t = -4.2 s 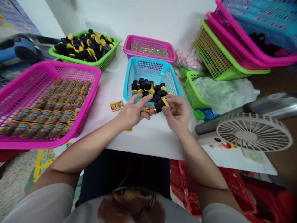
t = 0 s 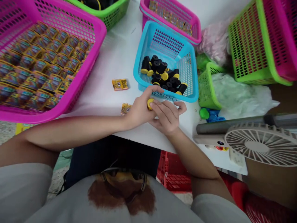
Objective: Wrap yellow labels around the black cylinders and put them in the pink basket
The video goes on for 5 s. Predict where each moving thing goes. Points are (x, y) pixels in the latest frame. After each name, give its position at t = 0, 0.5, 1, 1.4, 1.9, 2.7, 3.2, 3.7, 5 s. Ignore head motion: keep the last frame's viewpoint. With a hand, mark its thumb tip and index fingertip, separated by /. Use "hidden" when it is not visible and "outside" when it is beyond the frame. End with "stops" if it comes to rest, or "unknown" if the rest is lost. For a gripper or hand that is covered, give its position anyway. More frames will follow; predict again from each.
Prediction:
black cylinder with yellow cap: (151, 104) (157, 106) (159, 101) (159, 101) (159, 101) (161, 102) (161, 102) (162, 97) (164, 99)
yellow printed label: hidden (153, 107) (157, 104) (158, 104) (158, 103) (160, 103) (161, 102) (162, 97) (163, 99)
right hand: (148, 114)/(149, 104) (151, 118)/(158, 106) (165, 103)/(161, 106) (168, 102)/(163, 106) (171, 101)/(164, 106) (171, 99)/(166, 104) (171, 99)/(168, 101) (176, 98)/(170, 93) (178, 98)/(172, 103)

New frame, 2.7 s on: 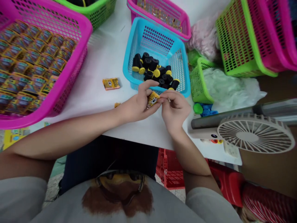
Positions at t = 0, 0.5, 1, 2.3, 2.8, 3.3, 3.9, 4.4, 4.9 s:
black cylinder with yellow cap: (153, 99) (153, 99) (153, 94) (155, 96) (154, 98) (159, 93) (160, 90) (163, 97) (163, 97)
yellow printed label: (152, 100) (153, 99) (153, 94) (155, 96) (154, 98) (158, 93) (159, 91) (162, 97) (162, 98)
left hand: (159, 108)/(159, 86) (159, 106)/(158, 83) (159, 104)/(155, 78) (160, 107)/(156, 82) (158, 109)/(158, 85) (160, 100)/(153, 71) (158, 88)/(154, 73) (162, 98)/(166, 80) (162, 99)/(164, 83)
right hand: (163, 96)/(158, 100) (163, 96)/(160, 98) (167, 94)/(161, 89) (169, 94)/(164, 99) (163, 100)/(161, 102) (165, 93)/(164, 97) (151, 103)/(165, 80) (154, 107)/(168, 87) (156, 106)/(167, 90)

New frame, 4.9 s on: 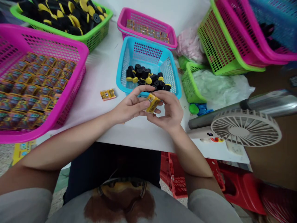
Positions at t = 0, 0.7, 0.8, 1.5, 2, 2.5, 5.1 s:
black cylinder with yellow cap: (152, 103) (145, 107) (146, 106) (143, 107) (52, 76) hidden hidden
yellow printed label: (152, 103) (144, 109) (145, 108) (142, 109) (53, 78) hidden hidden
left hand: (150, 104)/(153, 90) (155, 122)/(153, 89) (156, 124)/(154, 89) (148, 116)/(147, 103) (66, 85)/(62, 77) (69, 85)/(71, 80) (152, 111)/(146, 74)
right hand: (148, 111)/(154, 96) (144, 111)/(145, 103) (141, 112)/(143, 106) (142, 112)/(144, 109) (141, 111)/(140, 106) (156, 84)/(154, 80) (160, 100)/(159, 87)

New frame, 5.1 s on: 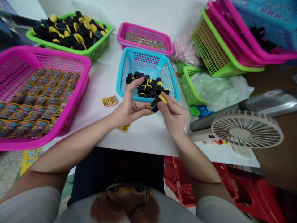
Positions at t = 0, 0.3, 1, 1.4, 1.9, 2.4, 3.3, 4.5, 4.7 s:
black cylinder with yellow cap: (158, 103) (148, 108) (144, 102) (143, 113) (140, 118) (139, 121) (139, 123) (57, 98) (58, 98)
yellow printed label: (144, 108) (143, 110) (142, 104) (141, 118) (137, 120) (136, 122) (136, 125) (58, 99) (58, 99)
left hand: (150, 116)/(144, 81) (151, 119)/(139, 77) (151, 111)/(129, 71) (153, 125)/(157, 98) (149, 130)/(159, 101) (151, 135)/(159, 104) unknown
right hand: (158, 105)/(157, 92) (150, 113)/(146, 103) (141, 115)/(146, 96) (141, 123)/(141, 109) (136, 132)/(137, 119) (138, 132)/(135, 127) (140, 134)/(136, 130) (153, 102)/(152, 102) (152, 91)/(150, 92)

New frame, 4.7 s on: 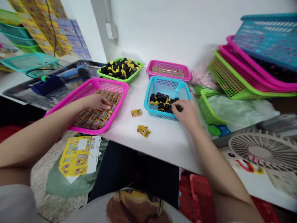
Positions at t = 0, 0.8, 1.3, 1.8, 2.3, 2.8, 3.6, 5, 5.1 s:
black cylinder with yellow cap: hidden (161, 104) (180, 108) (186, 107) (181, 112) (173, 115) (167, 116) (160, 123) (160, 123)
yellow printed label: (146, 133) (144, 145) (150, 138) (167, 112) (166, 121) (165, 120) (164, 118) (158, 126) (158, 126)
yellow printed label: hidden (145, 147) (150, 141) stops
left hand: (113, 106)/(110, 106) (141, 155)/(144, 152) (144, 141)/(149, 144) (167, 112)/(168, 112) (166, 121)/(160, 124) (165, 122)/(161, 123) unknown
right hand: (171, 107)/(169, 108) (159, 110)/(159, 104) (178, 113)/(179, 101) (189, 108)/(185, 99) (186, 111)/(177, 108) (173, 117)/(172, 109) (170, 119)/(169, 114) (157, 132)/(158, 123) (157, 132)/(157, 124)

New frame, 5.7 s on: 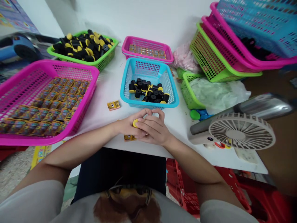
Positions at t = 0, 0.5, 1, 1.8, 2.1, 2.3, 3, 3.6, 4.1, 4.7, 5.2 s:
black cylinder with yellow cap: (136, 123) (139, 116) (144, 114) (147, 117) (146, 114) (145, 114) (146, 113) (146, 112) (144, 109) (146, 114) (144, 111)
yellow printed label: hidden hidden (144, 117) (146, 117) (145, 114) (144, 115) (145, 113) (145, 112) (144, 109) (146, 114) (143, 112)
left hand: (146, 137)/(148, 120) (148, 121)/(142, 109) (147, 115)/(151, 102) (155, 128)/(153, 106) (156, 124)/(151, 103) (154, 124)/(150, 102) (152, 119)/(148, 98) (151, 117)/(148, 97) (151, 115)/(146, 94) (154, 120)/(150, 97) (153, 117)/(147, 93)
right hand: (136, 134)/(133, 128) (139, 123)/(138, 116) (143, 127)/(148, 109) (155, 112)/(153, 117) (150, 112)/(149, 114) (150, 112)/(149, 116) (152, 111)/(151, 113) (152, 111)/(152, 114) (152, 109)/(150, 107) (153, 112)/(153, 117) (149, 111)/(149, 111)

